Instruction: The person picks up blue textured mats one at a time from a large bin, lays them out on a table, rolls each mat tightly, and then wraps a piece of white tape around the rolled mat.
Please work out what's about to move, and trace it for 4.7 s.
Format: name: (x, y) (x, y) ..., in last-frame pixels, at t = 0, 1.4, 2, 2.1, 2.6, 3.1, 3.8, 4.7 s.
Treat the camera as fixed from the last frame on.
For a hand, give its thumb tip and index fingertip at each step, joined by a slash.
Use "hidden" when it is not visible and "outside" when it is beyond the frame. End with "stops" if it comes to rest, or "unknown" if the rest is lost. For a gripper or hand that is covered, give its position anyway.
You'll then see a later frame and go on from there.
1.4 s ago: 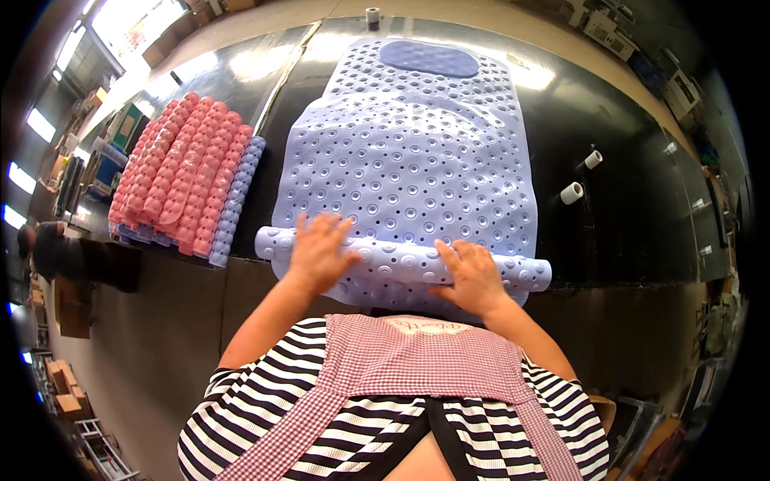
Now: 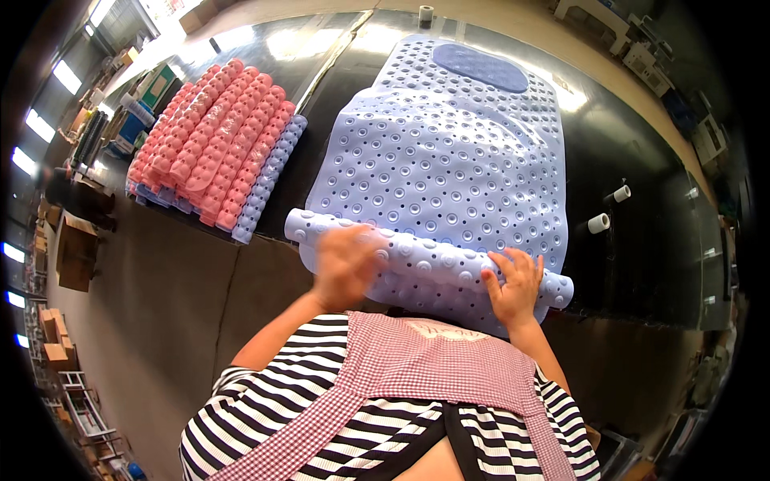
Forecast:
blue textured bath mat: (433, 222) (449, 236) (451, 219) (455, 213) (452, 190) (460, 215) (464, 232) (454, 230)
white tape roll: (598, 222) (598, 222) (598, 222) (598, 222) (598, 222) (598, 222) (594, 224) (474, 209)
left hand: (380, 263)/(374, 228) (409, 276)/(431, 238) (431, 250)/(435, 207) (442, 251)/(450, 206) (473, 213)/(458, 180) (451, 245)/(445, 205) (433, 253)/(432, 209) (441, 252)/(443, 203)
right hand: (483, 274)/(494, 258) (458, 289)/(470, 243) (463, 254)/(479, 227) (468, 239)/(481, 218) (473, 213)/(493, 187) (472, 233)/(474, 213) (605, 221)/(609, 217) (470, 207)/(463, 206)

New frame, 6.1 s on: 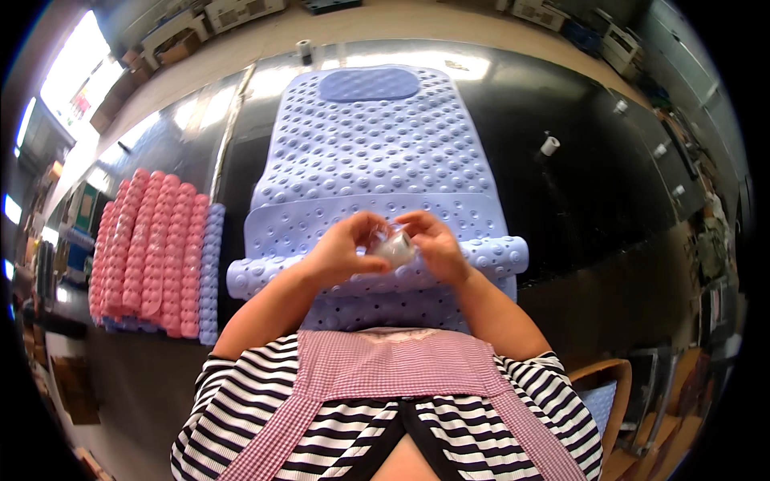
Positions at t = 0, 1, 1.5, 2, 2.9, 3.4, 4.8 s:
blue textured bath mat: (383, 267) (355, 260) (339, 198) (353, 143) (343, 185) (342, 149) (328, 130)
white tape roll: (395, 250) (382, 286) (374, 210) (363, 140) (389, 233) (379, 200) (484, 236)
left hand: (385, 268)/(386, 231) (352, 249)/(348, 233) (356, 242)/(353, 189) (348, 169)/(342, 149) (353, 269)/(354, 224) (346, 189)/(346, 178) (359, 173)/(339, 143)
right hand: (411, 243)/(395, 220) (372, 278)/(379, 224) (372, 210)/(366, 199) (359, 144)/(355, 144) (383, 249)/(373, 226) (375, 204)/(368, 184) (482, 228)/(466, 228)

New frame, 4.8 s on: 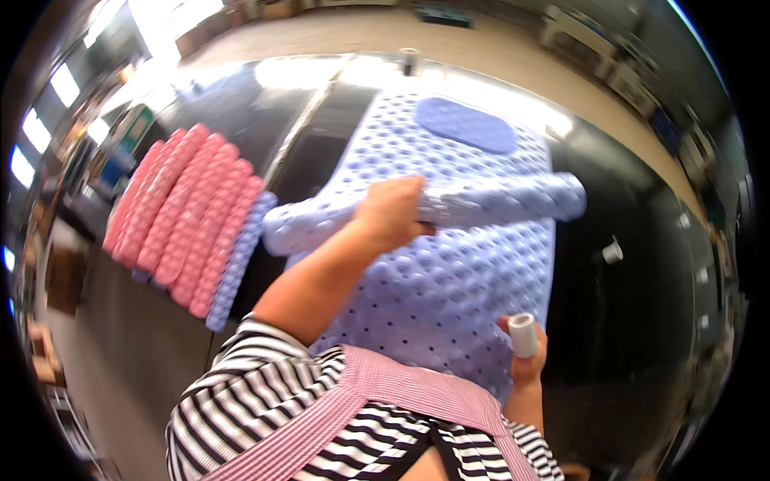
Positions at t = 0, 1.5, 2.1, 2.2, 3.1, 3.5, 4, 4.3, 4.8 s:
blue textured bath mat: (427, 207) (641, 308) (635, 324) stops
blue textured bath mat: (439, 247) (439, 247) (439, 247) (439, 247) (423, 258) (441, 53) (479, 151) (454, 138) (437, 189)
white tape roll: (523, 335) (621, 318) (584, 341) (582, 338) (587, 342) stops
left hand: (429, 231)/(418, 190) (365, 336)/(374, 325) (376, 334)/(390, 322) (374, 333)/(385, 320) (287, 301)/(296, 299) unknown
right hand: (525, 327)/(510, 318) (626, 321)/(627, 317) (589, 336)/(591, 322) (584, 336)/(589, 322) (537, 321)/(526, 319) unknown

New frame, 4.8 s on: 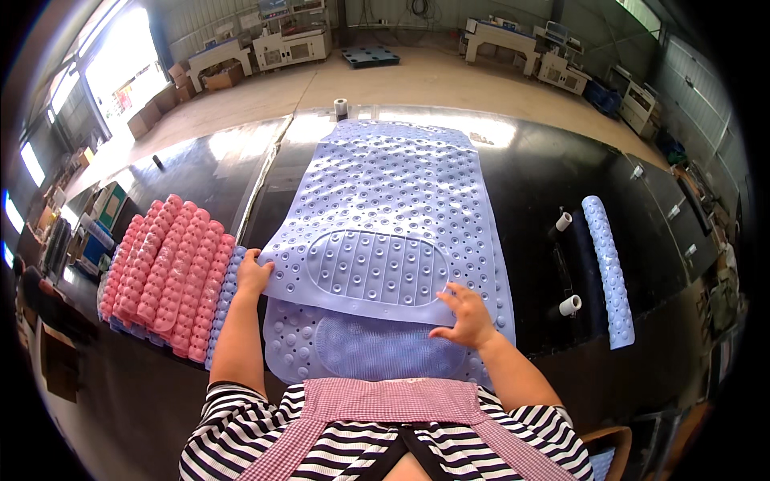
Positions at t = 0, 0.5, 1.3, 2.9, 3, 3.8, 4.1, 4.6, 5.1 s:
blue textured bath mat: (391, 210) (390, 175) (392, 234) (391, 248) (390, 249) (390, 244) (387, 245) (388, 233) (390, 235)
left hand: (271, 265)/(257, 253) (247, 194)/(252, 183) (341, 358)/(343, 336) (363, 341)/(352, 337) (363, 340)/(351, 337) (366, 344)/(358, 332) (365, 342)/(359, 324) (373, 289)/(361, 281) (377, 314)/(364, 295)
right hand: (433, 330)/(441, 297) (491, 265)/(482, 259) (458, 320)/(462, 316) (435, 339)/(447, 335) (436, 338)/(448, 334) (434, 328)/(448, 328) (425, 342)/(443, 334) (425, 294)/(446, 290) (426, 305)/(441, 291)

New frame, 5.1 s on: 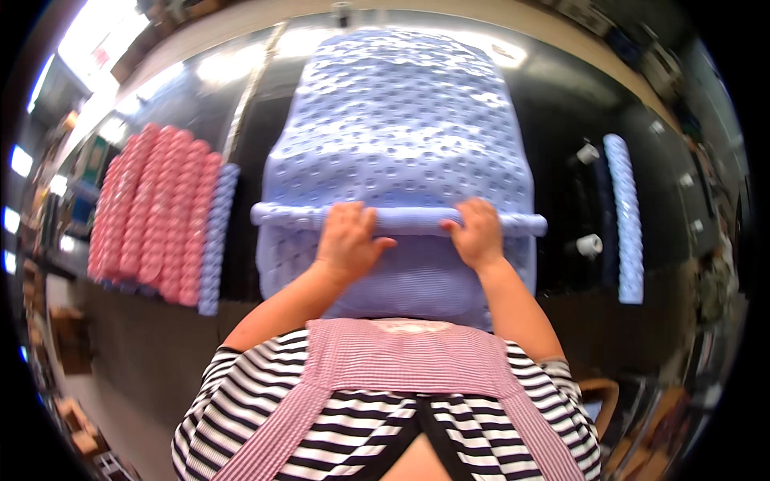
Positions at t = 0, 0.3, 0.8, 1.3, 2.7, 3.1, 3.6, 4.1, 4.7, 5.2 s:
blue textured bath mat: (399, 144) (413, 126) (407, 121) (397, 110) (390, 141) (407, 126) (401, 227) (392, 183) (402, 163) (406, 260)
left hand: (390, 235)/(375, 213) (392, 168)/(382, 154) (382, 178)/(370, 165) (375, 166)/(373, 133) (407, 194)/(385, 163) (372, 180)/(381, 139) (364, 291)/(375, 253) (397, 189)/(395, 183) (383, 205)/(393, 155) (377, 306)/(392, 263)
right hand: (444, 225)/(460, 210) (441, 174)/(460, 171) (421, 199)/(447, 165) (453, 175)/(468, 145) (423, 202)/(441, 170) (434, 181)/(437, 147) (438, 296)/(438, 259) (433, 240)/(450, 200) (442, 220)/(437, 167) (453, 304)/(442, 272)

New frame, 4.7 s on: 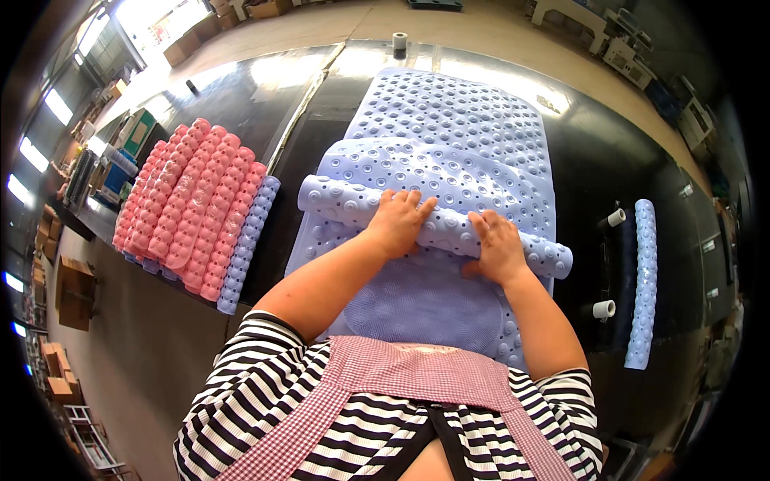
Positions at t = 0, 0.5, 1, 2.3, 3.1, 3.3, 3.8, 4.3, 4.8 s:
blue textured bath mat: (439, 207) (427, 301) (438, 283) (455, 288) (435, 290) (436, 295) (444, 279) (431, 301) (448, 258)
white tape roll: (604, 309) (604, 309) (604, 309) (594, 309) (444, 275) (451, 278) (440, 300) (420, 355) (450, 219)
left hand: (414, 243)/(432, 198) (391, 338)/(413, 301) (414, 316)/(433, 277) (419, 305)/(427, 264) (424, 294)/(435, 240) (429, 287)/(443, 278) (454, 257)/(445, 250) (424, 275)/(426, 255) (408, 288)/(426, 239)
right hand: (468, 267)/(472, 217) (463, 349)/(459, 317) (465, 325)/(477, 290) (598, 311)/(596, 315) (443, 272)/(433, 270) (442, 273)/(434, 274) (431, 287)/(460, 228) (410, 339)/(462, 279) (450, 214)/(447, 211)

